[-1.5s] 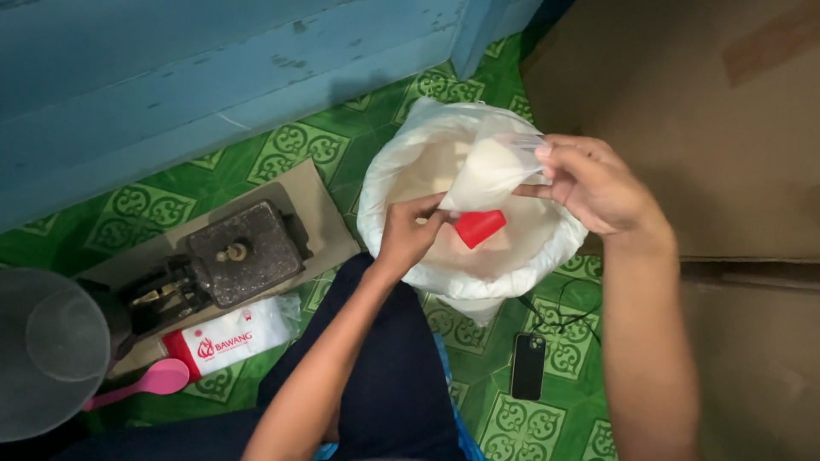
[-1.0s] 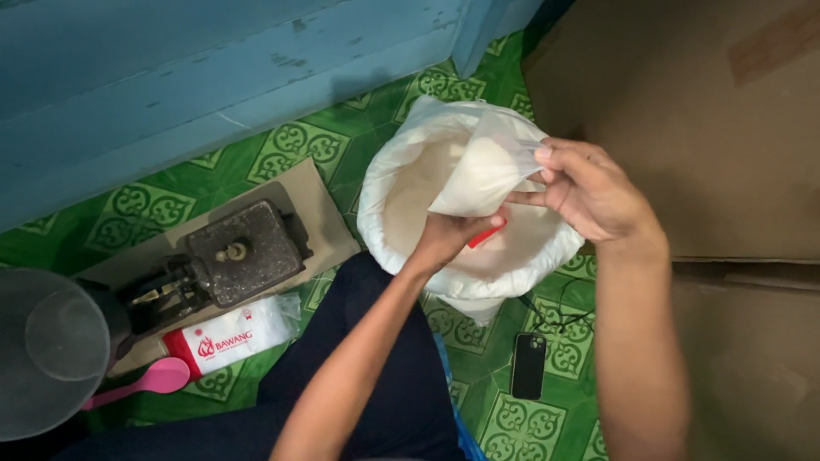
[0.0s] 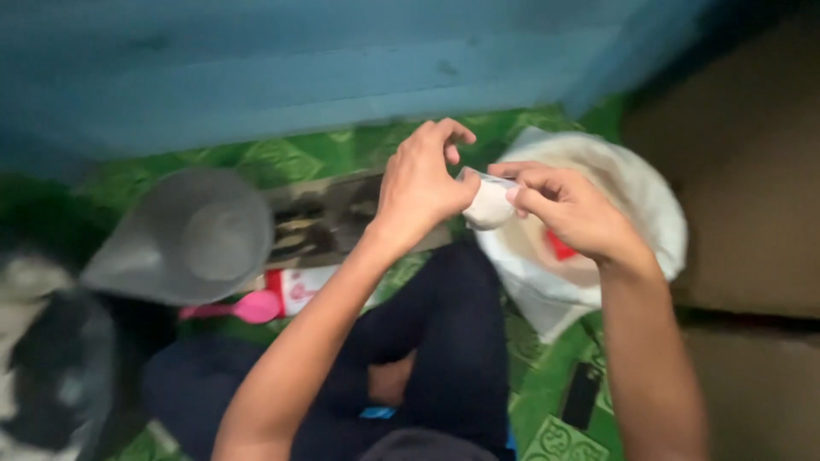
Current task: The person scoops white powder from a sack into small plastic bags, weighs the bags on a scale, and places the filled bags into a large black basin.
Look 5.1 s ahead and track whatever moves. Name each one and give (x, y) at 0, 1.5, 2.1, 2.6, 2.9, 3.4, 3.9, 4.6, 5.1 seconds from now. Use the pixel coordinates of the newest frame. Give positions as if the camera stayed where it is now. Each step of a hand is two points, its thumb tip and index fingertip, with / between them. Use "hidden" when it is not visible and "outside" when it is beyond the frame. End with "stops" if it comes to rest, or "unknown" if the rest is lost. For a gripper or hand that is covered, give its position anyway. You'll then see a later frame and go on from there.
small clear plastic bag of white powder: (488, 201) (244, 225) (259, 226) (241, 234) stops
left hand: (468, 175)/(469, 146) (185, 250)/(173, 221) (223, 245)/(203, 217) (185, 251)/(166, 232) (277, 264)/(273, 248) (576, 248)/(580, 213) (630, 259)/(631, 205) (450, 266)/(453, 238) (266, 326)/(256, 327)
right hand: (515, 199)/(528, 216) (227, 214)/(237, 213) (241, 219)/(263, 218) (231, 213)/(246, 209) (334, 221)/(334, 214) (578, 214)/(554, 216) (642, 209)/(629, 170) (565, 256)/(581, 234) (483, 268)/(496, 248)

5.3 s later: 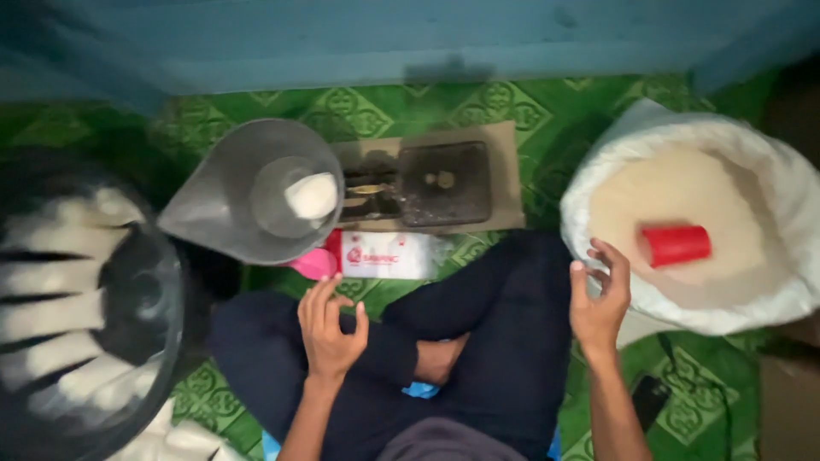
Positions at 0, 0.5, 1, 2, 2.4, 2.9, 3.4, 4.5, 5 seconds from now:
red plastic scoop cup: (674, 245) (679, 238) (667, 236) (686, 229) (687, 208) (451, 172) (332, 173) (319, 169) (318, 170)
left hand: (359, 305)/(351, 307) (404, 324)/(399, 307) (406, 321)/(400, 305) (403, 321)/(399, 305) (409, 308)/(402, 295) (411, 303)/(407, 292) (413, 302)/(407, 294) (406, 301)/(404, 294) (406, 301)/(404, 293)
right hand: (579, 263)/(598, 244) (663, 243)/(724, 242) (647, 243)/(701, 236) (729, 234)/(721, 241) (730, 210)/(727, 211) (456, 172)/(481, 159) (293, 206)/(351, 159) (282, 202)/(334, 151) (281, 202)/(328, 153)

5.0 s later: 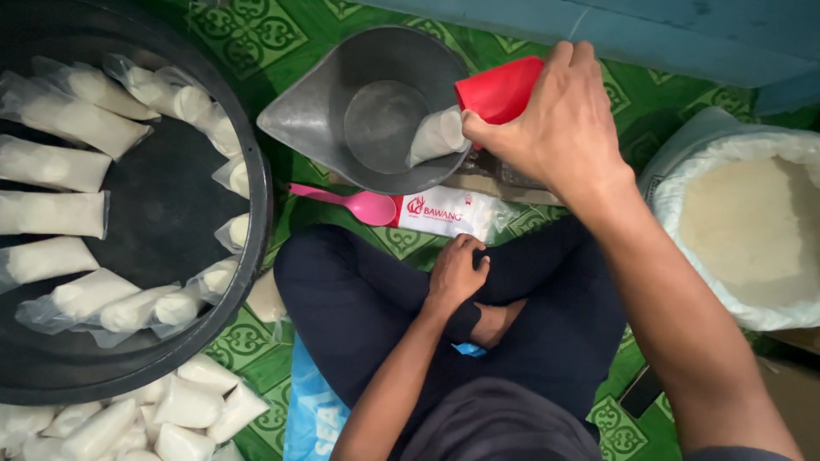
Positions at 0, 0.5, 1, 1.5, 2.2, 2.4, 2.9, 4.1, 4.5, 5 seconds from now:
red plastic scoop cup: (500, 93) (503, 96) (505, 101) (515, 99) stops
left hand: (486, 258)/(484, 250) (486, 257)/(483, 250) (486, 258)/(484, 249) (452, 227)/(445, 222) (444, 219)/(437, 214) (447, 223)/(441, 219) (481, 242)/(481, 241) (481, 241)/(482, 240) (470, 235)/(465, 230) (463, 228)/(458, 223)
right hand: (469, 120)/(548, 73) (476, 114)/(555, 75) (488, 105)/(558, 119) (504, 102)/(566, 119) (507, 98)/(564, 113) (508, 95)/(556, 111) (515, 95)/(560, 108) stops

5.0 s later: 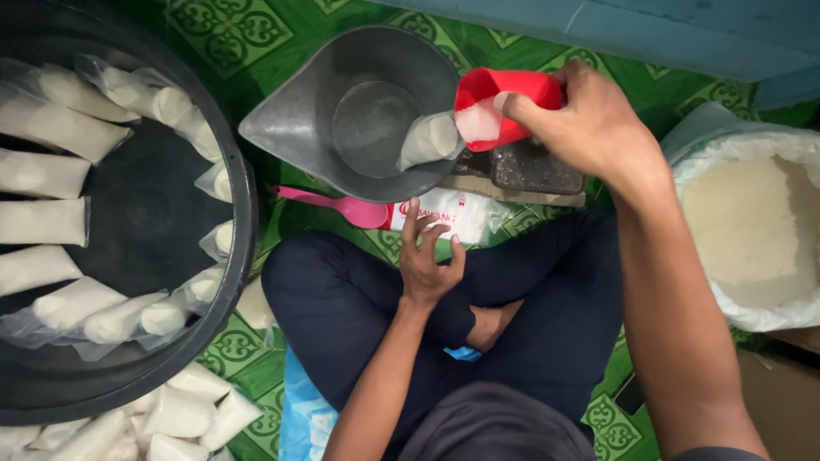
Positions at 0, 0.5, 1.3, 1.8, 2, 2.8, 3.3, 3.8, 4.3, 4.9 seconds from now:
small clear plastic bag of white powder: (429, 138) (429, 138) (429, 138) (429, 138) (429, 138) (451, 138) (447, 133) (415, 134) (215, 239) (96, 233)
red plastic scoop cup: (505, 102) (511, 104) (760, 218) (731, 217) (721, 214) (726, 230) stops
left hand: (452, 234)/(446, 229) (459, 241)/(455, 236) (486, 251)/(490, 245) (506, 258)/(507, 252) (510, 245)/(511, 237) (460, 168)/(453, 154) (448, 153)/(436, 156) (387, 145)/(385, 152) (229, 266)/(154, 203) (48, 233)/(65, 237)
right hand: (504, 98)/(551, 117) (517, 99)/(559, 114) outside (734, 230)/(799, 222) (729, 204)/(815, 195) (479, 126)/(480, 109) (474, 114)/(476, 106) (450, 104)/(453, 105) (184, 240)/(210, 264) (294, 292)/(298, 274)

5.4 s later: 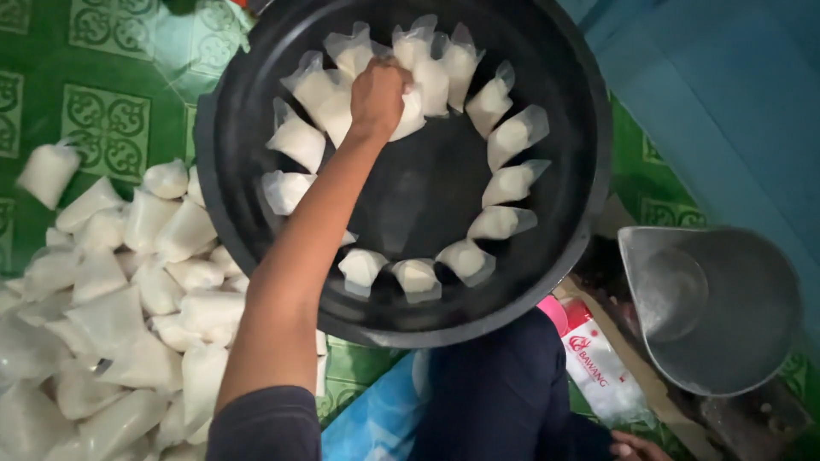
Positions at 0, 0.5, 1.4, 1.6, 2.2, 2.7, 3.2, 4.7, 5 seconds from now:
left hand: (394, 90)/(404, 86) (406, 89)/(404, 68) outside outside outside outside outside outside outside
right hand: (620, 443)/(619, 432) (599, 441)/(592, 431) (604, 395)/(607, 396) (614, 390)/(654, 399) outside outside outside outside outside

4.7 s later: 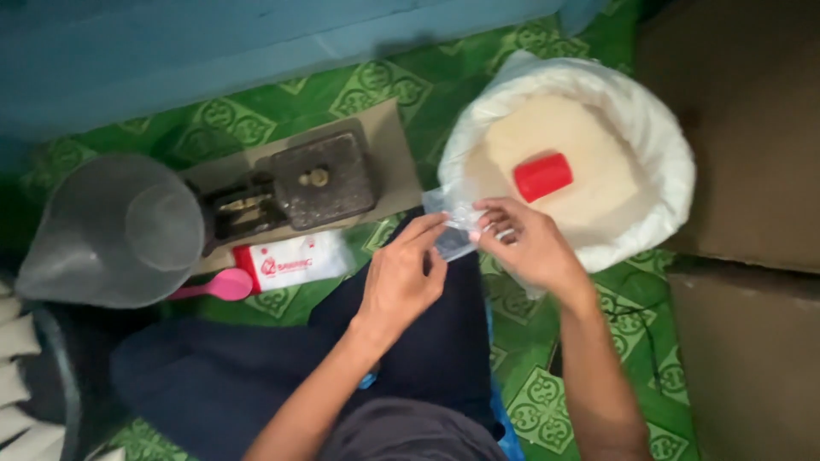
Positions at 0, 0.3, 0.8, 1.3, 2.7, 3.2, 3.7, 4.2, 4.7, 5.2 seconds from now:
red plastic scoop cup: (542, 177) (543, 171) (545, 157) (491, 176) (606, 165) (610, 155) (596, 149) (624, 162) (603, 158) (551, 205)
small clear plastic bag: (452, 220) (458, 218) (442, 201) (460, 177) (565, 162) (562, 163) (554, 160) (548, 163) (529, 160) (531, 157)
left hand: (433, 253)/(447, 227) (444, 247)/(457, 214) (426, 237)/(438, 205) (449, 213)/(456, 185) (557, 181)/(556, 146) (569, 179)/(570, 144) (563, 176)/(565, 152) (548, 178)/(551, 142) (527, 178)/(533, 141) (526, 173)/(538, 136)
right hand: (486, 233)/(483, 202) (523, 188)/(572, 167) (530, 179)/(571, 156) (509, 196)/(507, 150) (593, 159)/(655, 158) (582, 151)/(672, 145) (566, 154)/(665, 131) (607, 170)/(682, 153) (622, 168)/(610, 151) (531, 217)/(580, 207)

